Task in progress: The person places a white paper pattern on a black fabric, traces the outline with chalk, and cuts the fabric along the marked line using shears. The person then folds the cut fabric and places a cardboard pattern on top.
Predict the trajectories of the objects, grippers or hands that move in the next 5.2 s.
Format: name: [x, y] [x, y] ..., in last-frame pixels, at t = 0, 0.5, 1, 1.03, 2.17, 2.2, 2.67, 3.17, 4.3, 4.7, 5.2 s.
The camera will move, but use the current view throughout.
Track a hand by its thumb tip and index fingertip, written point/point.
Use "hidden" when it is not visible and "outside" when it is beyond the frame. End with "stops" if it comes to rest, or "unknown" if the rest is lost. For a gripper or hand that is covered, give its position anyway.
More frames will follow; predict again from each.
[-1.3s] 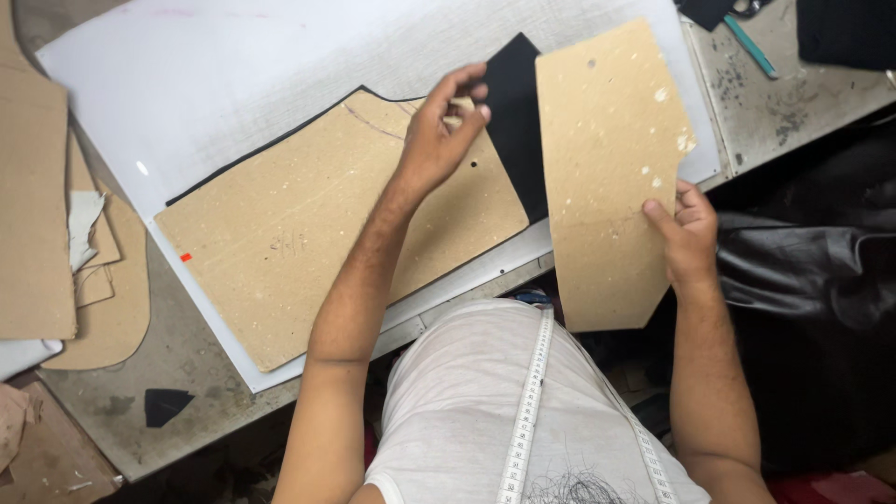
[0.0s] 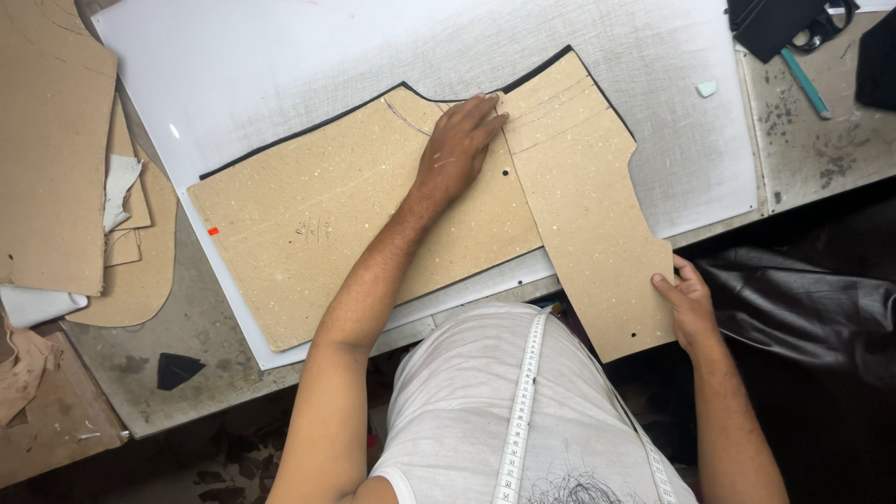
narrow cardboard pattern piece: [588, 203] [576, 203] [582, 199] [583, 199] [576, 200] [577, 200] [577, 187] stops
large cardboard pattern with red tab: [361, 221] [361, 221] [361, 221] [361, 221] [361, 221] [361, 221] [361, 221] [361, 221] [235, 224] [369, 198] [371, 197]
left hand: [492, 133]/[508, 117] [494, 141]/[495, 108] [502, 145]/[499, 118] [502, 145]/[499, 118] [504, 149]/[500, 118] [504, 149]/[501, 117] [505, 152]/[501, 120] [336, 239]/[287, 220] [33, 354]/[50, 299] [234, 237]/[226, 235] [251, 239]/[219, 222]
right hand: [654, 276]/[657, 256] [638, 281]/[644, 261] [644, 279]/[650, 262] [644, 279]/[653, 261] [640, 275]/[656, 255] [640, 275]/[656, 255] [630, 263]/[647, 235] [550, 217]/[559, 189] [563, 206]/[567, 174] [560, 210]/[557, 187] [553, 212]/[549, 202]

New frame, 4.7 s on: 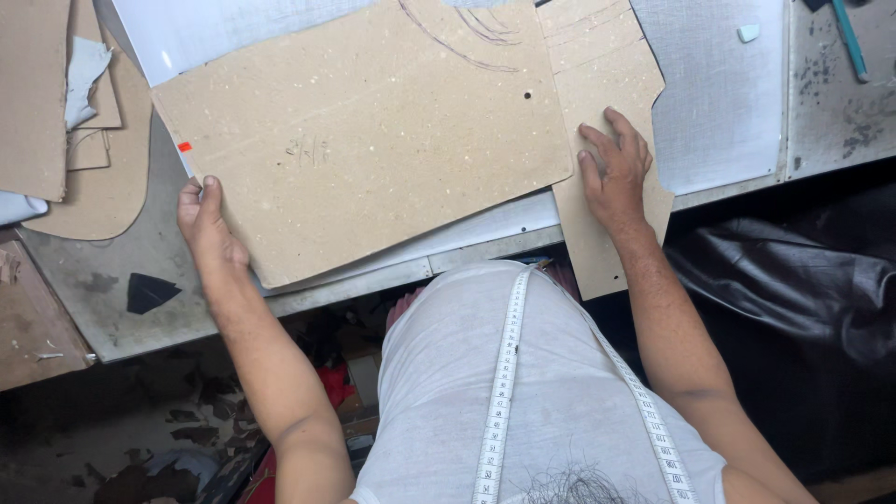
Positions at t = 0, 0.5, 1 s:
left hand: [212, 172]/[202, 169] [232, 176]/[193, 154] [228, 172]/[190, 149]
right hand: [583, 158]/[582, 131] [574, 159]/[570, 148] [580, 167]/[572, 156]

